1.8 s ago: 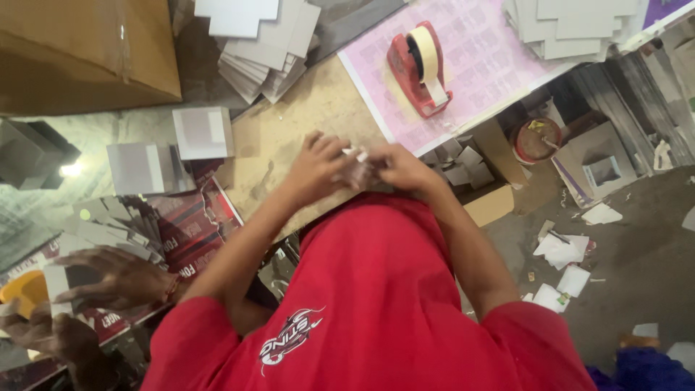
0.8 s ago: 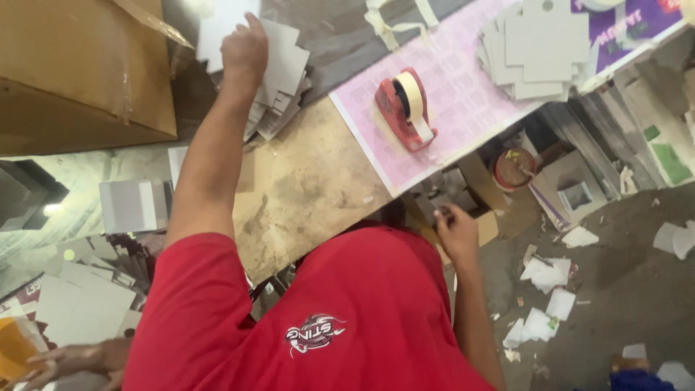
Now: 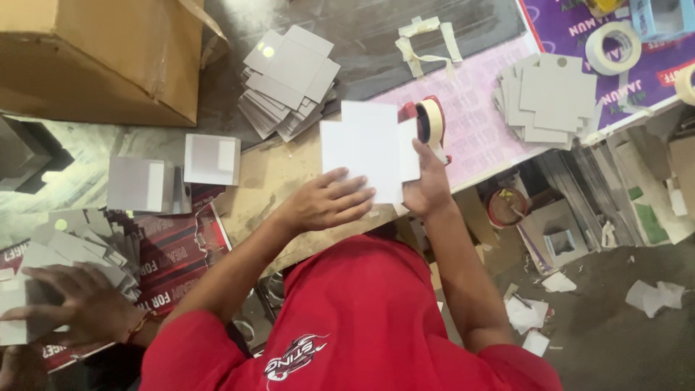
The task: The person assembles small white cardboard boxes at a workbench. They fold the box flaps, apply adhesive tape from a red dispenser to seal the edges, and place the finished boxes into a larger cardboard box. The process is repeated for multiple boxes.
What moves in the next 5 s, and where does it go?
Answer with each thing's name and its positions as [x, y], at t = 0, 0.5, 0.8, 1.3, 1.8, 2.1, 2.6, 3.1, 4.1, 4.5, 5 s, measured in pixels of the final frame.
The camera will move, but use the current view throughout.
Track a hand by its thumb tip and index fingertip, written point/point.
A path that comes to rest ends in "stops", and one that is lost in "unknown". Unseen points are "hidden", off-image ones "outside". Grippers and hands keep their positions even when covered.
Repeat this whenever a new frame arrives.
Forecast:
white cardboard box blank with folding flaps: [369, 150] [346, 168] [347, 152] [342, 162] [353, 168] [363, 169] [372, 169] [376, 167] [376, 164] [379, 161] [364, 171]
left hand: [357, 208]/[367, 199] [325, 162]/[322, 141] [325, 155]/[318, 135] [325, 171]/[303, 157] [351, 175]/[351, 148] [365, 180]/[360, 149] [377, 179]/[380, 152] [378, 177]/[378, 152] [377, 174]/[378, 150] [378, 172]/[379, 148] [366, 182]/[367, 159]
right hand: [410, 144]/[391, 130] [368, 184]/[368, 167] [376, 170]/[369, 154] [370, 159]/[367, 147] [368, 171]/[365, 154] [370, 176]/[366, 157] [367, 171]/[373, 152] [458, 146]/[463, 142] [456, 161]/[470, 163] [463, 161]/[476, 168] [456, 167]/[467, 174]

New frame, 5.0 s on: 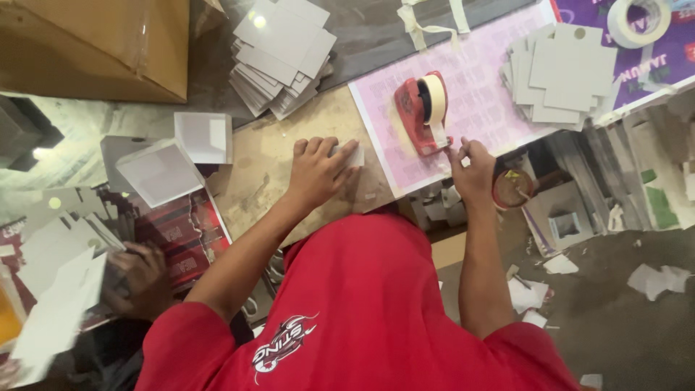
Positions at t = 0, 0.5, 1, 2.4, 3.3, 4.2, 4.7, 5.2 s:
white cardboard box blank with folding flaps: [351, 156] [356, 156] [355, 157] [364, 146] [366, 142] [365, 143] [360, 141] [356, 138]
left hand: [354, 168]/[355, 143] [359, 168]/[359, 143] [358, 168]/[358, 142] [368, 158]/[370, 129] [371, 152]/[373, 125] [370, 155]/[370, 128] [365, 154]/[366, 127] [363, 152]/[363, 125]
right hand: [453, 152]/[465, 159] [451, 143]/[458, 134] [450, 139]/[446, 146] [355, 154]/[365, 124] [355, 150]/[369, 119] [379, 146]/[391, 92] [372, 144]/[373, 88] [360, 143]/[364, 100]

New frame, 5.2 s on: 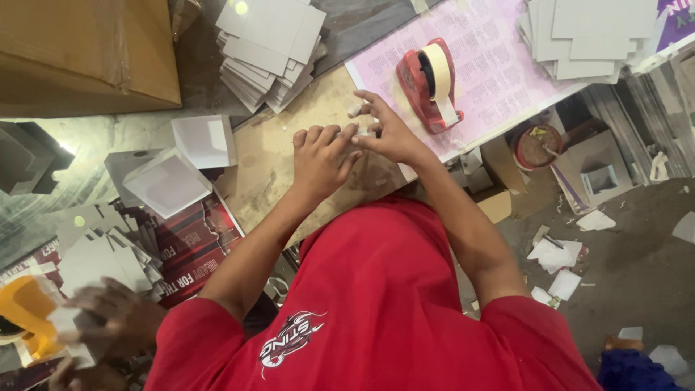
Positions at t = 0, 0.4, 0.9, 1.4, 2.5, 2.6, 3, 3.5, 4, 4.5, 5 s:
white cardboard box blank with folding flaps: [350, 139] [357, 142] [326, 141] [343, 170] [353, 171] [353, 170] [353, 170] [354, 169] [348, 173] stops
left hand: [358, 155]/[355, 126] [360, 157]/[355, 130] [346, 178]/[336, 159] [346, 190]/[340, 147] [359, 185]/[360, 154] [359, 184]/[361, 154] [361, 185]/[360, 156] [358, 183]/[357, 156] [353, 187]/[352, 160] [352, 190]/[351, 163] [355, 193]/[352, 166]
right hand: [356, 143]/[355, 94] [370, 140]/[379, 116] [361, 144]/[348, 144] [361, 168]/[357, 162] [361, 165]/[366, 168] [361, 165]/[362, 168] [363, 165]/[360, 156] [371, 169]/[379, 136] [360, 174]/[363, 147] [359, 175]/[361, 150] [356, 173]/[352, 168]

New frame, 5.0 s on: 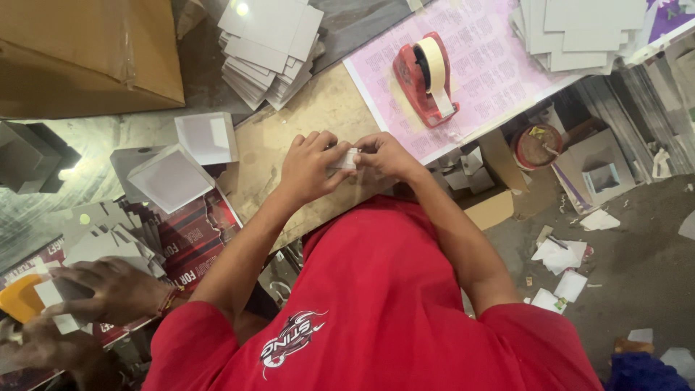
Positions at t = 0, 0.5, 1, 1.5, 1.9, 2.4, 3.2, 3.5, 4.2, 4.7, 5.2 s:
white cardboard box blank with folding flaps: [346, 160] [348, 161] [347, 158] [352, 162] [351, 155] [358, 150] [353, 150] [338, 128] [343, 153] [334, 144] [341, 133]
left hand: [351, 174]/[348, 147] [356, 177]/[352, 149] [356, 173]/[350, 146] [361, 176]/[354, 148] [360, 170]/[352, 142] [365, 164]/[359, 136] [359, 162]/[352, 136] [341, 133]/[336, 126] [346, 158]/[357, 164] [328, 159]/[328, 123] [338, 146]/[330, 116]
right hand: [353, 158]/[349, 154] [363, 161]/[357, 149] [393, 139]/[395, 122] [456, 100]/[449, 106] [458, 125]/[457, 130] [469, 111]/[499, 78] [505, 130]/[537, 109] [463, 147]/[521, 125] [373, 151]/[353, 115] [360, 147]/[334, 119] [342, 143]/[357, 102]

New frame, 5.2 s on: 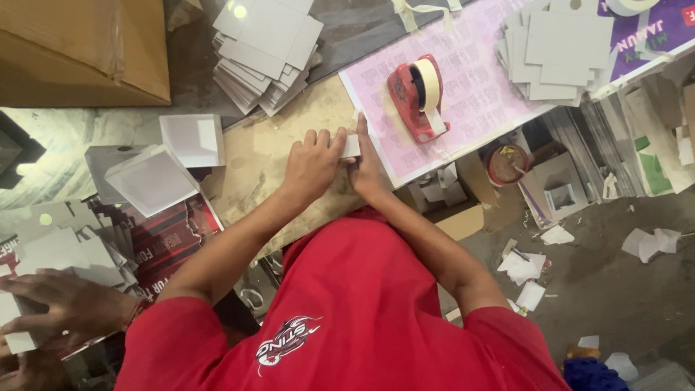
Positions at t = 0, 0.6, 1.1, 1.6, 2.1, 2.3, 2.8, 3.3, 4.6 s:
white cardboard box blank with folding flaps: [349, 147] [353, 151] [356, 154] [357, 153] [355, 152] [362, 149] [356, 152] [354, 155] [329, 177]
left hand: [346, 159]/[340, 130] [357, 164]/[350, 133] [361, 164]/[352, 135] [363, 165]/[355, 135] [360, 166]/[351, 136] [356, 167]/[351, 136] [358, 165]/[350, 134] [358, 165]/[343, 140] [338, 204]/[331, 179]
right hand: [347, 156]/[366, 117] [353, 158]/[371, 116] [388, 145]/[384, 139] [373, 153]/[378, 157] [360, 151]/[371, 147] [357, 157]/[363, 125] [370, 144]/[351, 134] [373, 159]/[377, 149] [347, 181]/[332, 173]

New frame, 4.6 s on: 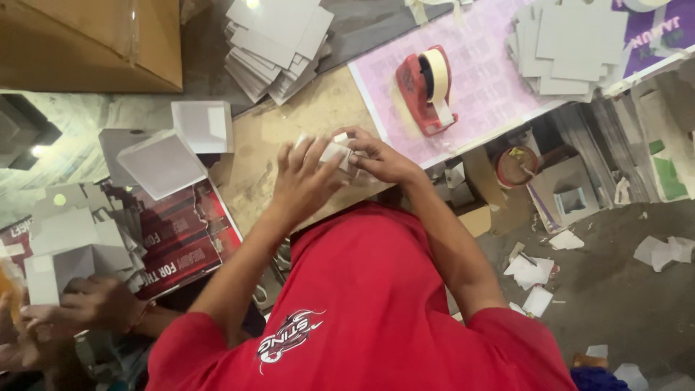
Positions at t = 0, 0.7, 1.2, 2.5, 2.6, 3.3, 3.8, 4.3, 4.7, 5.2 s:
white cardboard box blank with folding flaps: [335, 156] [350, 153] [351, 150] [354, 149] [354, 149] [342, 155] [339, 155] [347, 151] stops
left hand: [342, 183]/[336, 156] [354, 166]/[353, 135] [353, 160]/[356, 133] [358, 160]/[358, 136] [358, 161]/[358, 135] [346, 167]/[346, 141] [344, 166]/[344, 140] [347, 167]/[348, 140] [350, 167]/[350, 140] [353, 166]/[354, 139]
right hand: [352, 161]/[337, 153] [359, 153]/[346, 145] [356, 150]/[345, 146] [386, 142]/[402, 104] [377, 150]/[387, 119] [362, 153]/[368, 132] [349, 154]/[360, 134] [347, 157]/[356, 147] [355, 155]/[348, 150] [353, 158]/[349, 150]

